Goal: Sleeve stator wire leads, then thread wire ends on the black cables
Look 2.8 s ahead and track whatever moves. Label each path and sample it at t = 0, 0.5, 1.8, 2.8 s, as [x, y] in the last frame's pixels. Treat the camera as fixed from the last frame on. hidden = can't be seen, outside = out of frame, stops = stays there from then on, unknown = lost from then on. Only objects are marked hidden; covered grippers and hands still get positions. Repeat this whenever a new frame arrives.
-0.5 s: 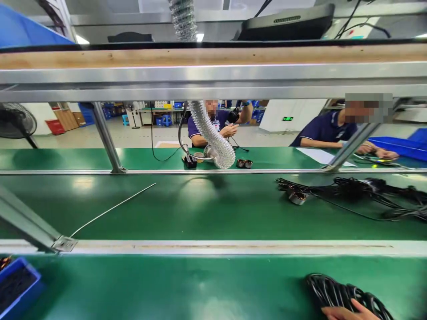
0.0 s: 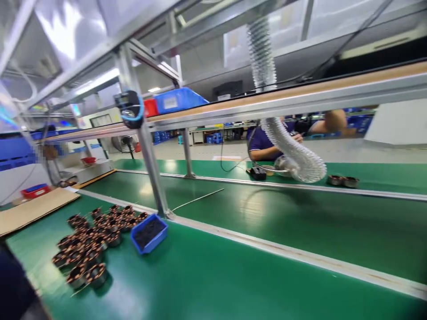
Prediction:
cluster of copper-wound stators: [97, 244] [97, 244] [92, 251] [114, 246]

